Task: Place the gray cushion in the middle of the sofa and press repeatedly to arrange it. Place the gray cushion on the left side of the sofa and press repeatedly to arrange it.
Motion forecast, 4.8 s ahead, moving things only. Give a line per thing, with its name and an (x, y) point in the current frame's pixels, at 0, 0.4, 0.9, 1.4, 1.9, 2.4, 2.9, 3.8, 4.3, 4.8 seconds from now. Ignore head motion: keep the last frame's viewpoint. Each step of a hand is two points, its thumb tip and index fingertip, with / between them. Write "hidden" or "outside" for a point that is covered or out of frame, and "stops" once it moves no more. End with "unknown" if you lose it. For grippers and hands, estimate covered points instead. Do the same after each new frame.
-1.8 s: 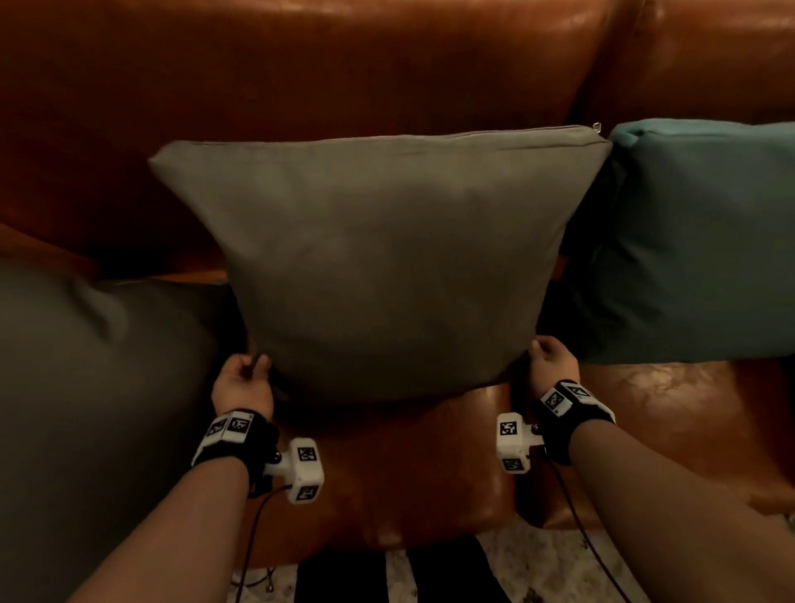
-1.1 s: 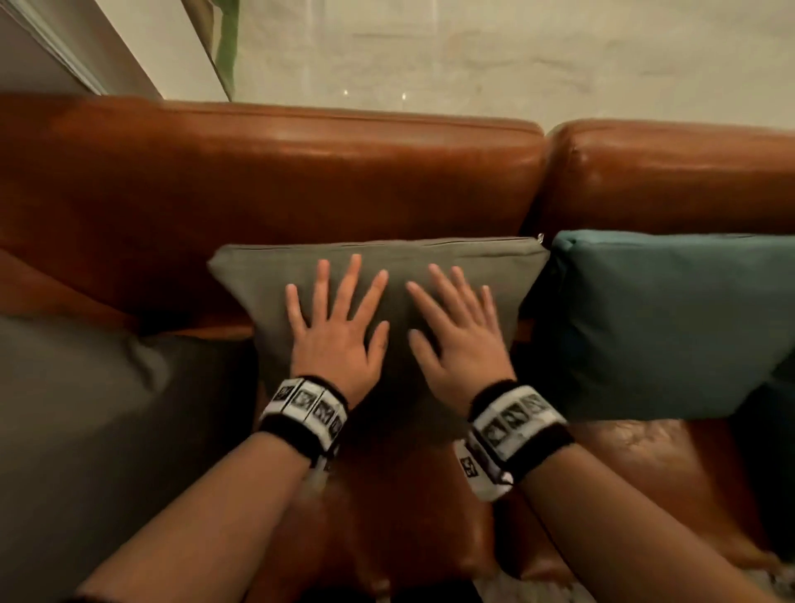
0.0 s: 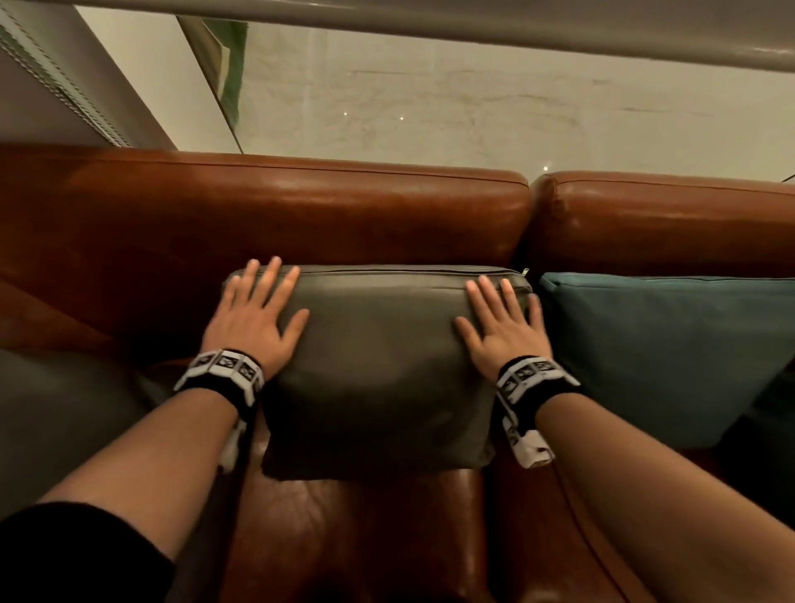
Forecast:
gray cushion: (379, 367) (378, 372) (378, 381) (176, 520) stops
gray cushion: (62, 423) (62, 423) (62, 423) (62, 423) (49, 533) (81, 508) (94, 516) (95, 508) (100, 503) (108, 494)
left hand: (303, 312)/(293, 270) (248, 348)/(251, 335) (240, 345)/(225, 346) (60, 591)/(51, 555) outside outside outside outside outside outside
right hand: (459, 320)/(468, 283) (522, 347)/(513, 339) (522, 334)/(526, 325) (292, 444)/(281, 438) outside outside outside outside (37, 365)/(20, 352) (114, 373)/(99, 369)

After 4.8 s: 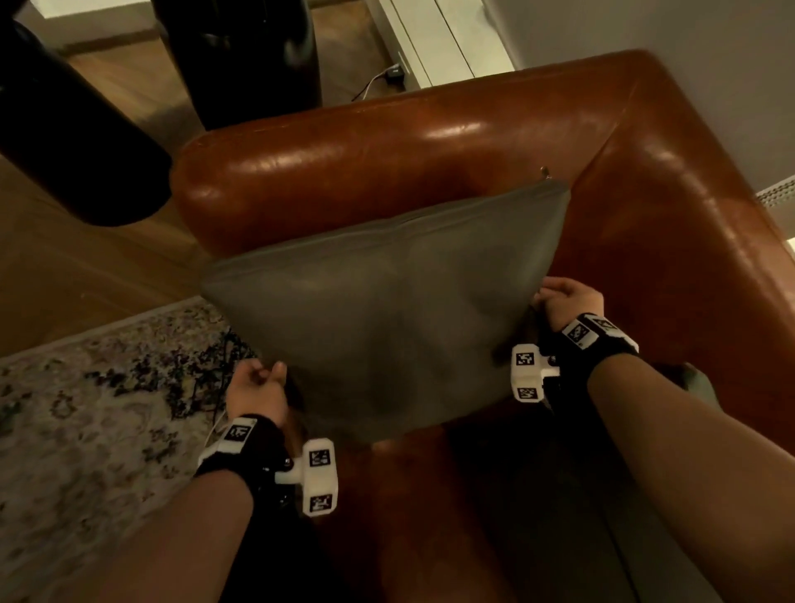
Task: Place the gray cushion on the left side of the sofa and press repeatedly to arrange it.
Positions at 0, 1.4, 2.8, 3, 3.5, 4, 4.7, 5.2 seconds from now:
left hand: (278, 366)/(276, 375) (311, 431)/(295, 441) (336, 295)/(321, 242) (273, 279)/(247, 232) (330, 276)/(325, 227) (250, 250)/(243, 246) (215, 305)/(217, 313) (258, 341)/(248, 360)
right hand: (538, 297)/(536, 283) (532, 368)/(544, 362) (468, 236)/(480, 192) (475, 231)/(490, 190) (476, 241)/(477, 199) (462, 216)/(456, 189) (560, 213)/(565, 208) (536, 267)/(542, 259)

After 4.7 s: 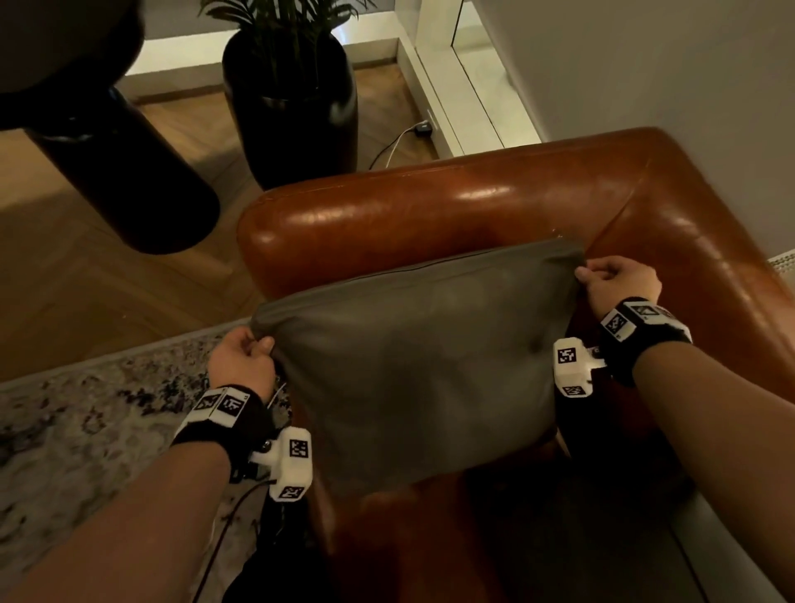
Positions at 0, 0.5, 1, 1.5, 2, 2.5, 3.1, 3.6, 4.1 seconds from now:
left hand: (264, 337)/(265, 344) (298, 371)/(289, 389) (322, 422)/(316, 412) (311, 435)/(306, 417) (328, 446)/(315, 446) (338, 472)/(319, 472) (384, 346)/(377, 300) (386, 324)/(380, 280) (272, 324)/(250, 291)
right hand: (582, 268)/(586, 264) (558, 316)/(564, 309) (545, 374)/(547, 363) (561, 386)/(558, 373) (553, 390)/(565, 384) (557, 423)/(567, 420) (415, 358)/(397, 312) (435, 308)/(432, 268) (578, 275)/(598, 253)

